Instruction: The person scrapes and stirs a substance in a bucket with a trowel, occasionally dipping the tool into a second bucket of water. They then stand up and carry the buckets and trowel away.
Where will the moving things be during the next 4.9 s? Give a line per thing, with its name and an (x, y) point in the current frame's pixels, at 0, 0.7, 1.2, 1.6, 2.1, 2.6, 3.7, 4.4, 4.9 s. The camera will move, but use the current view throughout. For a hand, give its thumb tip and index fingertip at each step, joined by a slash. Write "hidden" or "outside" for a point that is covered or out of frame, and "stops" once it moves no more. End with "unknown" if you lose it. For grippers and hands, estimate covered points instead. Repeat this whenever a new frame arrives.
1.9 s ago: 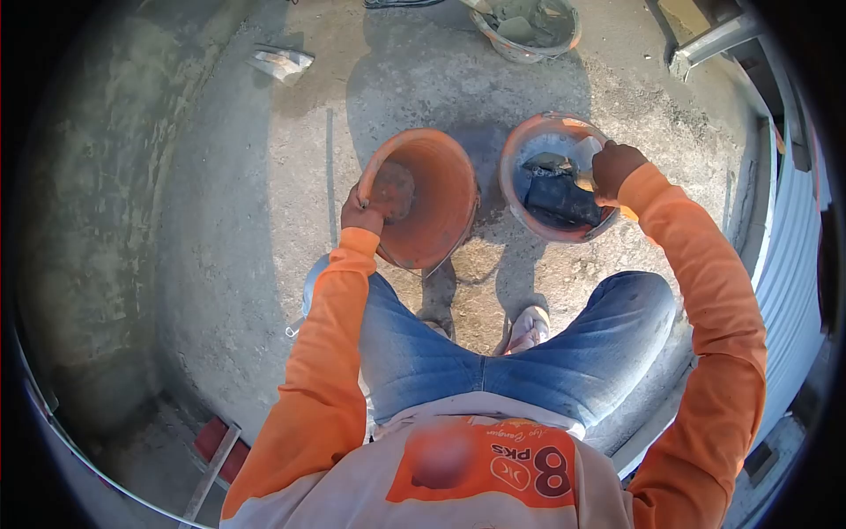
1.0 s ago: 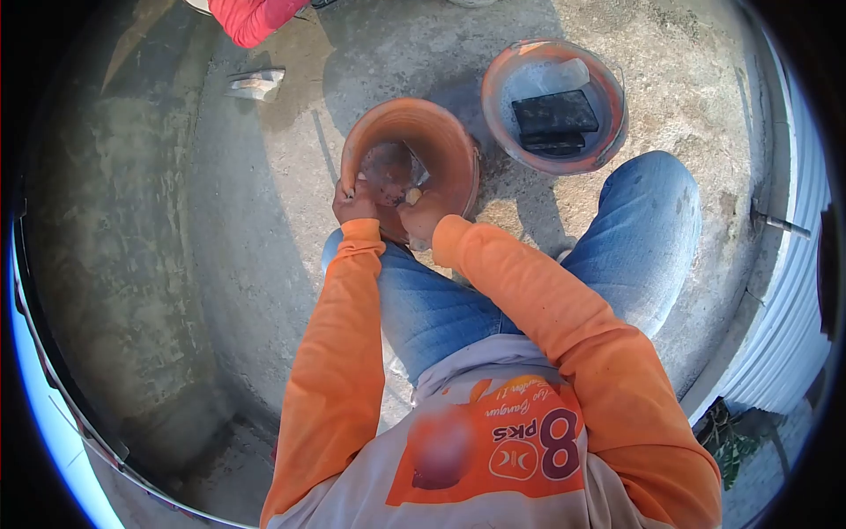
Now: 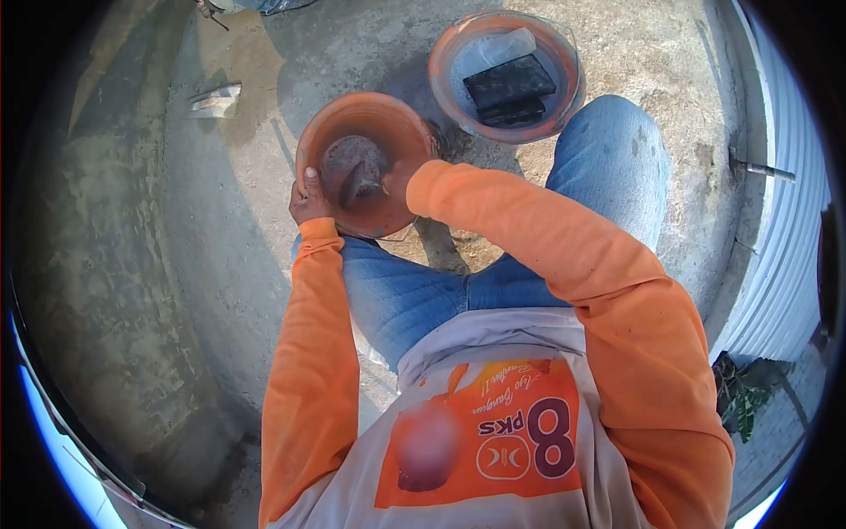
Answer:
wooden-handled metal trowel: (374, 183) (378, 166) (375, 168) (376, 164) (378, 166) (389, 162) (382, 167) (390, 156) (386, 177)
left hand: (309, 168)/(314, 170) (315, 166)/(317, 168) (315, 165)/(317, 168) (323, 161)/(322, 166) (323, 158)/(323, 163) (322, 157)/(325, 163) (314, 160)/(320, 163) stops
right hand: (402, 194)/(395, 184) (411, 189)/(402, 173) (410, 179)/(393, 164) (409, 176)/(401, 169) (400, 206)/(402, 179) (397, 202)/(403, 177) (394, 199)/(390, 174) (398, 182)/(399, 157) (399, 202)/(393, 177)

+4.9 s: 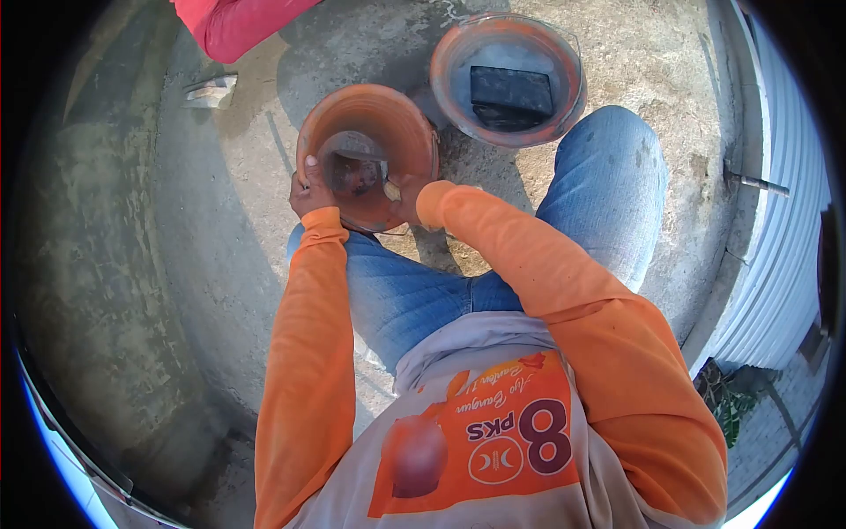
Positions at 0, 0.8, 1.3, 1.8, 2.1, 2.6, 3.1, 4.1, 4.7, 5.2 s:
wooden-handled metal trowel: (382, 175) (396, 170) (403, 183) (402, 173) (402, 173) (402, 173) (402, 173) (402, 173) (396, 170) (374, 163)
left hand: (311, 157)/(316, 162) (341, 183)/(295, 200) (328, 169)/(302, 138) (312, 152)/(313, 158) (302, 154)/(307, 163) (298, 163)/(303, 172) (301, 157)/(304, 166) (299, 157)/(305, 168) (297, 158)/(302, 168) (305, 157)/(306, 168)
right hand: (394, 201)/(390, 176) (400, 190)/(413, 187) (399, 192)/(414, 191) (458, 82)/(458, 87) (459, 85)/(467, 93) (482, 89)/(484, 94) (400, 129)/(410, 115) (486, 76)/(475, 89) (404, 189)/(425, 176) (394, 197)/(391, 167)

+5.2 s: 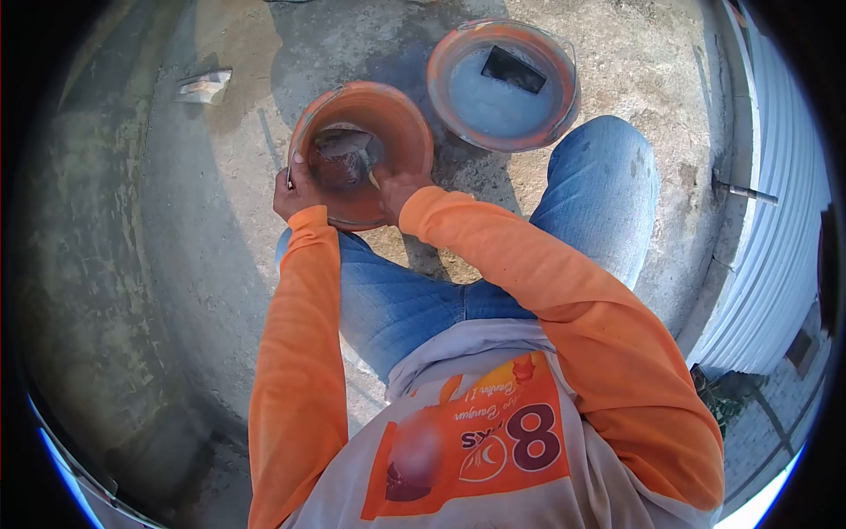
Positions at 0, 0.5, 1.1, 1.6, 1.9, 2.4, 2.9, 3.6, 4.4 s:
orange mixing bucket: (361, 155) (362, 155) (361, 155) (361, 155) (361, 154) (356, 155) (356, 156) (363, 156) (382, 113)
wooden-handled metal trowel: (366, 164) (366, 152) (382, 172) (369, 145) (377, 161) (379, 134) (369, 153) (370, 171) (400, 147)
left hand: (298, 155)/(298, 166) (298, 155)/(298, 164) (296, 154)/(297, 164) (297, 154)/(297, 165) (296, 153)/(296, 164) (297, 153)/(295, 161) (294, 156)/(293, 166) (301, 152)/(298, 162) (359, 138)/(308, 149)
right hand: (386, 199)/(383, 168) (405, 170)/(384, 154) (420, 177)/(396, 168) (406, 181)/(386, 156) (408, 184)/(389, 157) (413, 162)/(406, 147) (369, 172)/(373, 182) (414, 191)/(396, 175) (402, 176)/(411, 165)

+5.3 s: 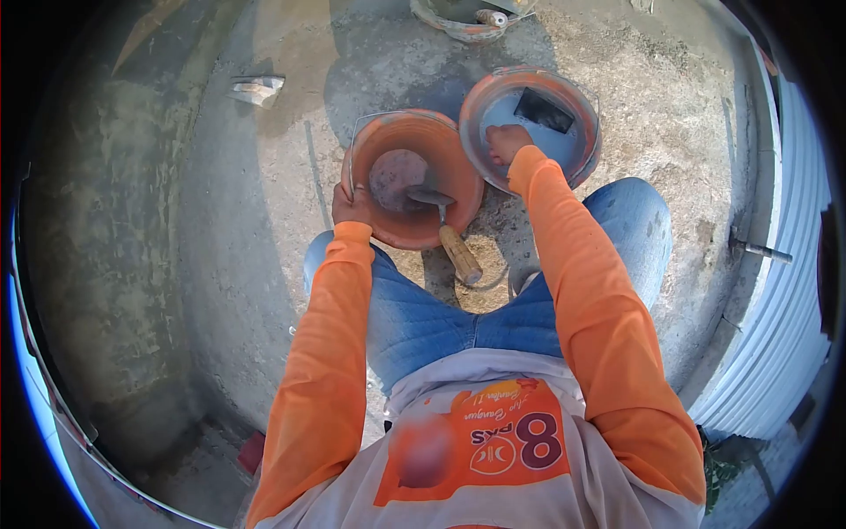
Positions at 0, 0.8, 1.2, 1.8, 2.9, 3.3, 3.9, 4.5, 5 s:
wooden-handled metal trowel: (443, 222) (431, 212) (430, 186) (415, 189) (408, 172) (402, 179) (405, 187) (383, 212) (409, 203)
left hand: (360, 184)/(355, 185) (345, 169)/(347, 170) stops
right hand: (487, 132)/(489, 144) (422, 220)/(441, 205) (432, 221)/(441, 203) (439, 209)/(436, 193) (439, 192)/(436, 188) (436, 195)/(427, 188) (404, 217)/(419, 207) (385, 204)/(380, 209) (414, 218)/(420, 215)

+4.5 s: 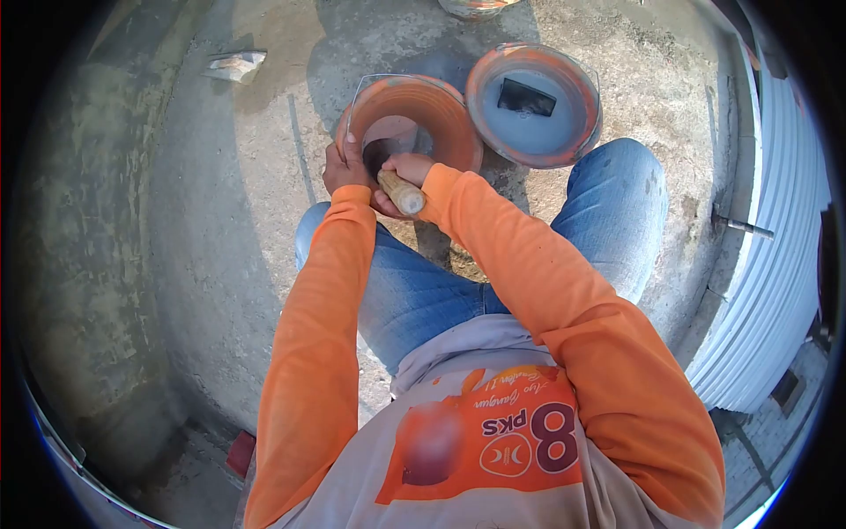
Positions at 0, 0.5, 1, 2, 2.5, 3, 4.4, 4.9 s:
wooden-handled metal trowel: (387, 177) (410, 170) (419, 145) (423, 146) (423, 167) (423, 140) (424, 150) (435, 143)
left hand: (351, 136)/(346, 147) (350, 135)/(346, 148) (351, 132)/(346, 144) (355, 135)/(350, 146) (351, 136)/(347, 145) (352, 132)/(347, 143) (351, 135)/(348, 149) (337, 132)/(315, 140)
right hand: (393, 167)/(385, 174) (418, 184)/(422, 182) (443, 167)/(438, 163) (437, 183)/(439, 167) (441, 185)/(437, 170) (428, 154)/(434, 147) (442, 180)/(444, 168) (448, 179)/(448, 172)

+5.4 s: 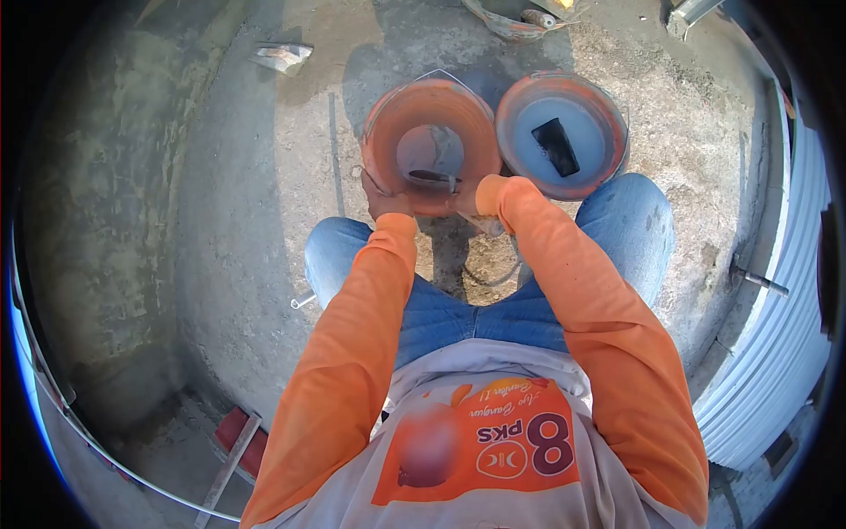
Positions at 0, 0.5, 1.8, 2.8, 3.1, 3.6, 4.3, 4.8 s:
orange mixing bucket: (431, 147) (429, 184) (438, 195) (442, 196) (443, 196) (437, 194) stops
wooden-handled metal trowel: (452, 185) (455, 191) (441, 197) (440, 205) (446, 199) (460, 194) (453, 208) (448, 190)
left hand: (396, 187)/(359, 168) (367, 162)/(357, 151) (386, 162)/(377, 153) unknown
right hand: (455, 206)/(459, 200) (461, 207)/(470, 207) (439, 221)/(449, 216) (461, 232)/(456, 217) (467, 220)/(462, 214) (462, 204)/(468, 202) (436, 212)/(444, 222) (446, 226)/(454, 221)

